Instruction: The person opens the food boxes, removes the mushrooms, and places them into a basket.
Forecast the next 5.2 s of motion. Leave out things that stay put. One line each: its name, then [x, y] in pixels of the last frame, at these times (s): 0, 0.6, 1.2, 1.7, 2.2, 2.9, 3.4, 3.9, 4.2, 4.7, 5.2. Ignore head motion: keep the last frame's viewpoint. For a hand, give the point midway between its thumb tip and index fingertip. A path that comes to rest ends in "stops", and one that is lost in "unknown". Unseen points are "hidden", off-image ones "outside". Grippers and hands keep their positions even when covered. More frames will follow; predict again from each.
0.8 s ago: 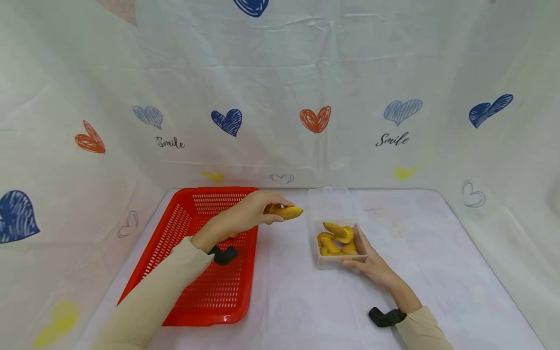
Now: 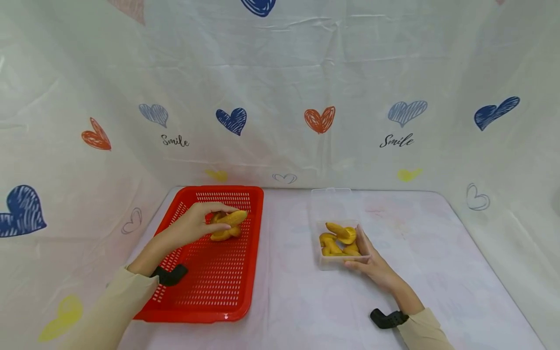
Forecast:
yellow mushroom: [230, 219] [224, 238] [230, 250] [230, 248] [233, 259] stops
left hand: [229, 223] [224, 241] [231, 250] [232, 249] [231, 239] [256, 200] [304, 203] [326, 211] [336, 220] [335, 227] [336, 229]

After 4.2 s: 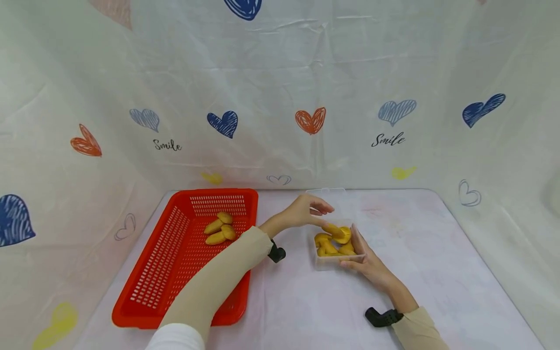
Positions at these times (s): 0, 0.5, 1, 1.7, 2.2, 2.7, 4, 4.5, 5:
yellow mushroom: [338, 232] [338, 232] [337, 232] [337, 232] [337, 234] [338, 234] [297, 198] [245, 201] [223, 225]
left hand: [329, 220] [329, 227] [330, 229] [329, 232] [329, 234] [333, 234] [285, 197] [231, 202] [209, 227]

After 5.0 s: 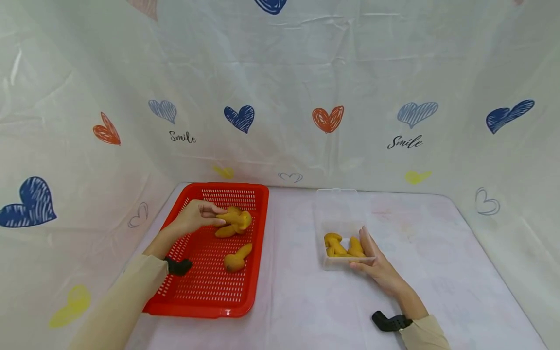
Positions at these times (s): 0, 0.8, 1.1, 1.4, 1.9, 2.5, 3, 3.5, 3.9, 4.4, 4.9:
yellow mushroom: [235, 220] [228, 240] stops
left hand: [220, 221] [213, 241] [211, 240] [210, 242] [212, 225] [253, 195] [306, 199] [341, 228] [347, 244] [349, 256] [349, 262]

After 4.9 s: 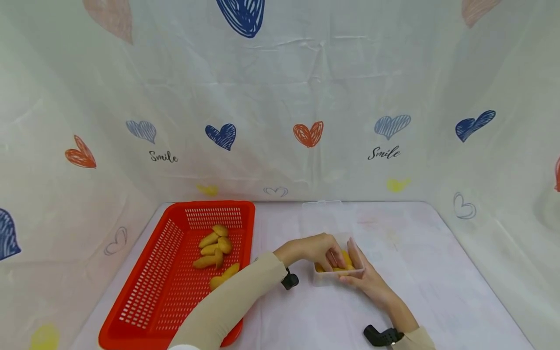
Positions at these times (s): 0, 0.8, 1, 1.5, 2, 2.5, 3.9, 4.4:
yellow mushroom: [326, 268] [327, 268] [328, 269] [327, 268] [327, 266] [328, 263] [257, 220] [213, 251]
left hand: [337, 274] [335, 274] [335, 275] [335, 271] [336, 273] [339, 269] [259, 214] [215, 246]

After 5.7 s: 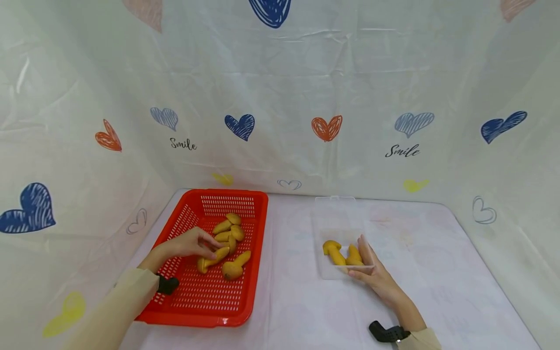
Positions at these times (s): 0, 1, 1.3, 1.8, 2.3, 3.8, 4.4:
yellow mushroom: [354, 257] [354, 257] [354, 257] [354, 257] [354, 257] [360, 258] [351, 240]
left hand: [215, 256] [270, 217] [300, 217] [338, 236] [354, 256] [360, 262] [348, 241]

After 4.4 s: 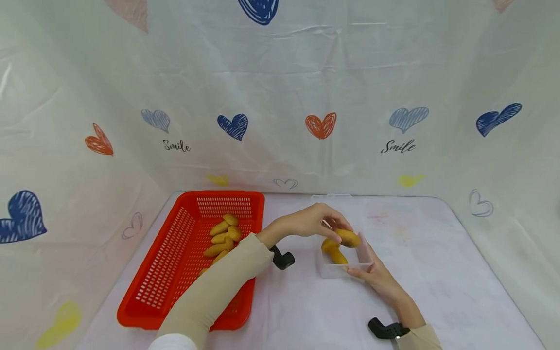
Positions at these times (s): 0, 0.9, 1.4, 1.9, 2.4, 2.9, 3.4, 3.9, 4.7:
yellow mushroom: [347, 238] [270, 204] [249, 209] [246, 219] [244, 226] stops
left hand: [345, 239] [264, 206] [243, 211] [238, 224] [236, 230] [235, 231] [238, 216] [271, 207] [334, 242]

